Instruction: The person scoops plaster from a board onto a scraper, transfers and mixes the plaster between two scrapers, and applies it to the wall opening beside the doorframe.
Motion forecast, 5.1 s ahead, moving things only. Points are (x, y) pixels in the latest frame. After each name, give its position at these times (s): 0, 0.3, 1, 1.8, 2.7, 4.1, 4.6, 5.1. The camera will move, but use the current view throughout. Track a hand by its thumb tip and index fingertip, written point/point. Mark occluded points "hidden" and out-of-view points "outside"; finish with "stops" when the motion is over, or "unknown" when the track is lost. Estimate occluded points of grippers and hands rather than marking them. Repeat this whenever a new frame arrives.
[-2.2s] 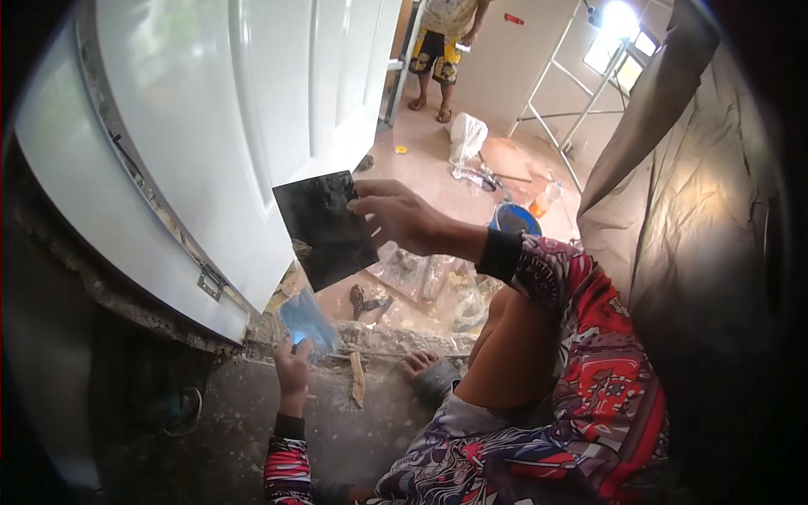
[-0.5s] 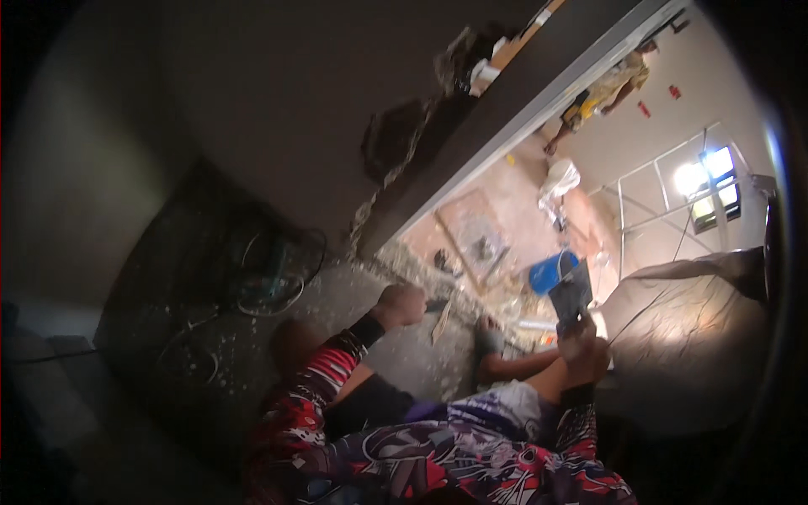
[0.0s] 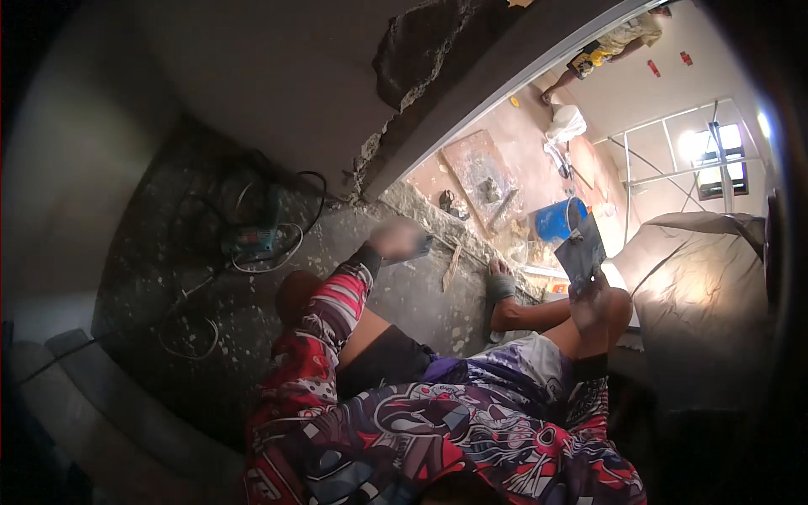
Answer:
dark metal scraper blade: (581, 252) (571, 253) (539, 251) (540, 255) (550, 217) (535, 218) stops
blue metal scraper blade: (414, 247) (420, 258) (411, 269) (424, 265) (411, 274) (417, 272) (422, 274) (422, 267)
left hand: (407, 244)/(405, 242) (408, 259)/(408, 255) (403, 269)/(403, 264) (418, 264)/(422, 259) (405, 273)/(402, 271) (412, 271)/(408, 269) (418, 272)/(413, 268) (417, 267)/(410, 262)
right hand: (598, 268)/(591, 267) (586, 273)/(578, 267) (559, 260)/(551, 251) (559, 269)/(552, 262) (572, 229)/(568, 224) (559, 230)/(553, 221) (556, 234)/(550, 227) (551, 232)/(546, 226)

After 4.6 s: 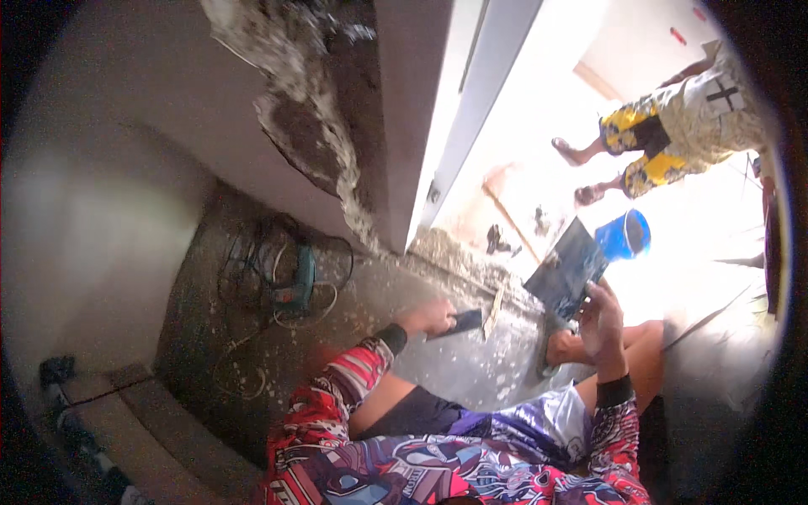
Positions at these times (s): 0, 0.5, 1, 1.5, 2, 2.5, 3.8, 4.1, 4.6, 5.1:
dark metal scraper blade: (567, 269) (563, 266) (563, 264) (561, 262) (538, 273) (432, 303) (401, 287) (483, 287) (648, 172) (574, 218)
blue metal scraper blade: (458, 323) (459, 316) (460, 314) (457, 317) (455, 316) hidden hidden hidden (442, 325) (493, 268)
left hand: (453, 323)/(451, 317) (453, 317)/(447, 311) (452, 318)/(452, 312) (451, 319)/(450, 313) (446, 319)/(441, 313) (438, 310)/(441, 298) (434, 315)/(434, 310) (442, 324)/(440, 321) (436, 325)/(427, 322) (488, 270)/(478, 271)
right hand: (591, 283)/(586, 273) (587, 279)/(581, 272) (587, 278)/(581, 270) (586, 274)/(579, 266) (565, 289)/(555, 273) (464, 301)/(449, 289) (424, 299)/(407, 289) (511, 286)/(495, 273) (667, 173)/(662, 169) (584, 225)/(581, 222)

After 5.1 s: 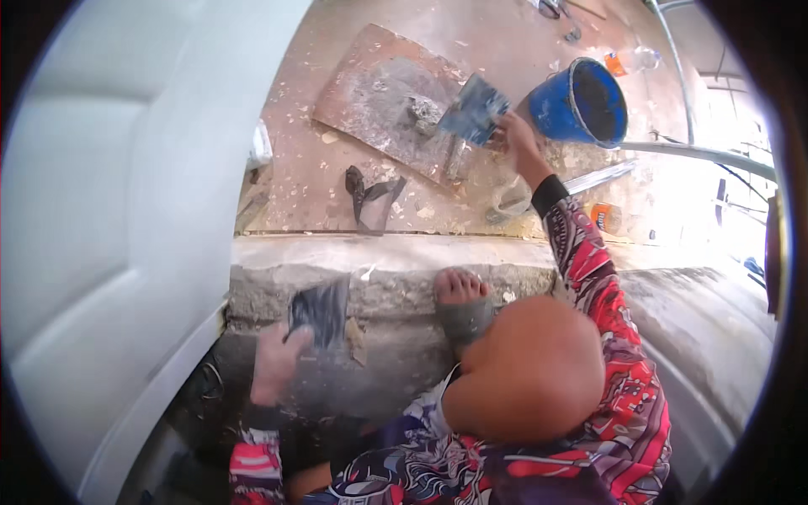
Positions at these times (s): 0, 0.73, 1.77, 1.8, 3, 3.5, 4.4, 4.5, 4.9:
dark metal scraper blade: (473, 110) (465, 159) (460, 148) (462, 147) (480, 109) (482, 116) (483, 124) (478, 125) (486, 107)
blue metal scraper blade: (319, 313) (391, 107) (402, 111) (403, 111) (428, 100) (405, 109) (401, 103) (406, 95) (418, 157)
lump of grey plaster: (423, 116) (423, 116) (425, 121) (426, 121) (481, 94) (479, 109) (485, 120) (479, 121) (489, 106)
left hand: (305, 333)/(300, 329) (383, 106)/(377, 97) (398, 108)/(403, 99) (395, 108)/(401, 99) (393, 115)/(422, 92) (364, 120)/(378, 102) (382, 116)/(387, 124) (388, 116)/(392, 126) (401, 160)/(407, 146)
right hand: (495, 117)/(490, 112) (478, 164)/(473, 162) (477, 153)/(474, 155) (475, 152)/(472, 153) (502, 123)/(498, 113) (507, 128)/(504, 125) (507, 137)/(503, 133) (502, 138)/(496, 133) (514, 126)/(504, 119)

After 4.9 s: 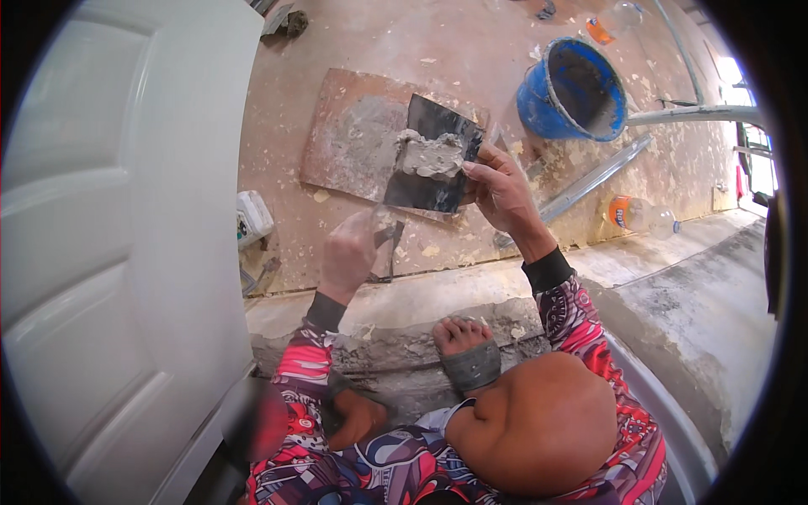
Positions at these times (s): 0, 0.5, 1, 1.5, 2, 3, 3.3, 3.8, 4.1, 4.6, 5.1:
dark metal scraper blade: (433, 154) (413, 168) (440, 190) (434, 168) (442, 152) (402, 157) (343, 161) (317, 387) outside outside (357, 498)
blue metal scraper blade: (384, 221) (376, 201) (327, 160) (398, 181) (374, 184) (314, 222) (293, 283) (347, 340) (295, 368) (322, 332) (308, 346)
lump of grey plaster: (431, 155) (400, 175) (367, 165) (432, 139) (434, 148) (393, 136) (333, 136) (285, 378) outside outside outside
left hand: (367, 229)/(370, 213) (374, 215)/(377, 200) (321, 203)/(321, 186) (363, 221)/(374, 179) (356, 215)/(358, 193) (309, 244)/(310, 237) (282, 299)/(290, 288) (338, 351)/(346, 336) (285, 379)/(286, 365) (310, 346)/(309, 328) (302, 357)/(300, 340)
right hand: (468, 166)/(457, 160) (444, 192)/(429, 160) (461, 215)/(451, 192) (460, 183)/(448, 169) (477, 169)/(463, 151) (429, 166)/(422, 157) (377, 170)/(368, 162) (371, 382)/(358, 361) outside outside (418, 496)/(389, 493)

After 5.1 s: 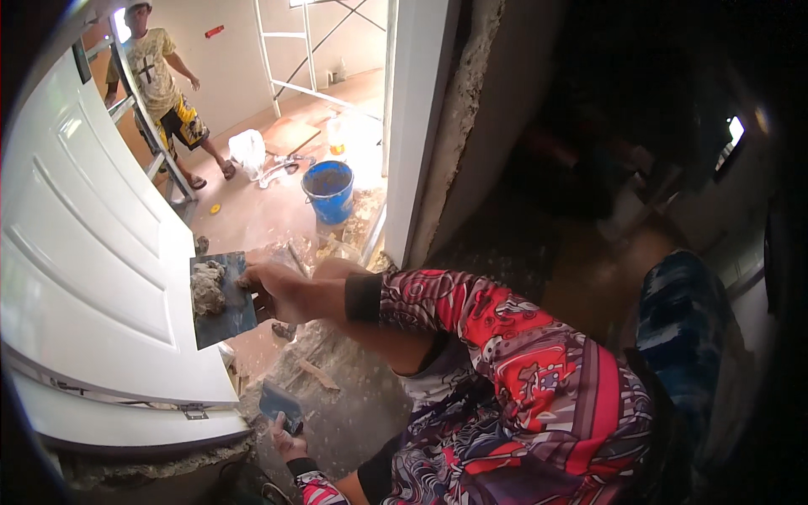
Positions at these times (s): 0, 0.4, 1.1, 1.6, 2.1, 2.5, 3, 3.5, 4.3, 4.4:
dark metal scraper blade: (222, 299) (208, 331) (222, 344) (223, 394) (238, 424) (239, 431) (239, 431) (236, 431) (230, 420) (231, 417)
blue metal scraper blade: (280, 407) (288, 410) (289, 405) (288, 408) (270, 475) outside (261, 489) (249, 476) (270, 459) (266, 467)
lump of grey plaster: (207, 288) (194, 319) (209, 337) (212, 390) (232, 425) (233, 435) (232, 436) (229, 439) (225, 430) (228, 423)
left hand: (280, 416)/(274, 409) (286, 415)/(285, 412) (293, 416)/(288, 406) (291, 417)/(288, 416) (279, 482)/(280, 483) (284, 494)/(294, 496) (274, 490)/(257, 486) (281, 499)/(249, 482) (283, 477)/(273, 470) (272, 485)/(263, 477)
right hand: (241, 276)/(232, 286) (226, 315)/(214, 317) (240, 324)/(230, 337) (230, 372)/(223, 373) (238, 405)/(226, 407) (237, 413)/(229, 418) (232, 410)/(227, 417) (228, 414)/(229, 419) (225, 406)/(222, 415) (227, 399)/(220, 408)

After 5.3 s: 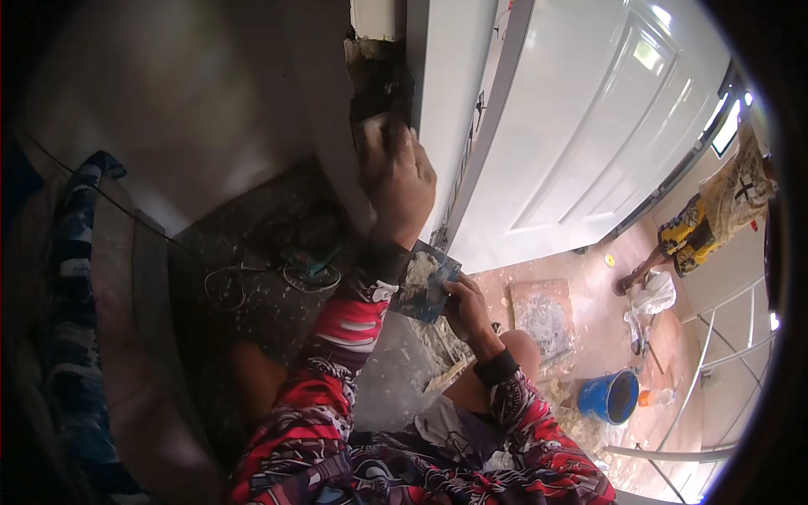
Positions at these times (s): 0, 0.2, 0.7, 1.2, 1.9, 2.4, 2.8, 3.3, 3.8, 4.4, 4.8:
blue metal scraper blade: (383, 95) (387, 97) (381, 157) (381, 290) (381, 298) (385, 309) (362, 174) (378, 99) (390, 114) (376, 118) (374, 111)
left hand: (411, 136)/(408, 115) (414, 138)/(409, 133) (366, 196)/(367, 194) (347, 303)/(368, 288) (370, 307)/(371, 297) (372, 309)/(378, 305) (347, 215)/(350, 218) (400, 141)/(397, 121) (406, 164)/(413, 129) (372, 138)/(369, 146) (372, 132)/(362, 139)

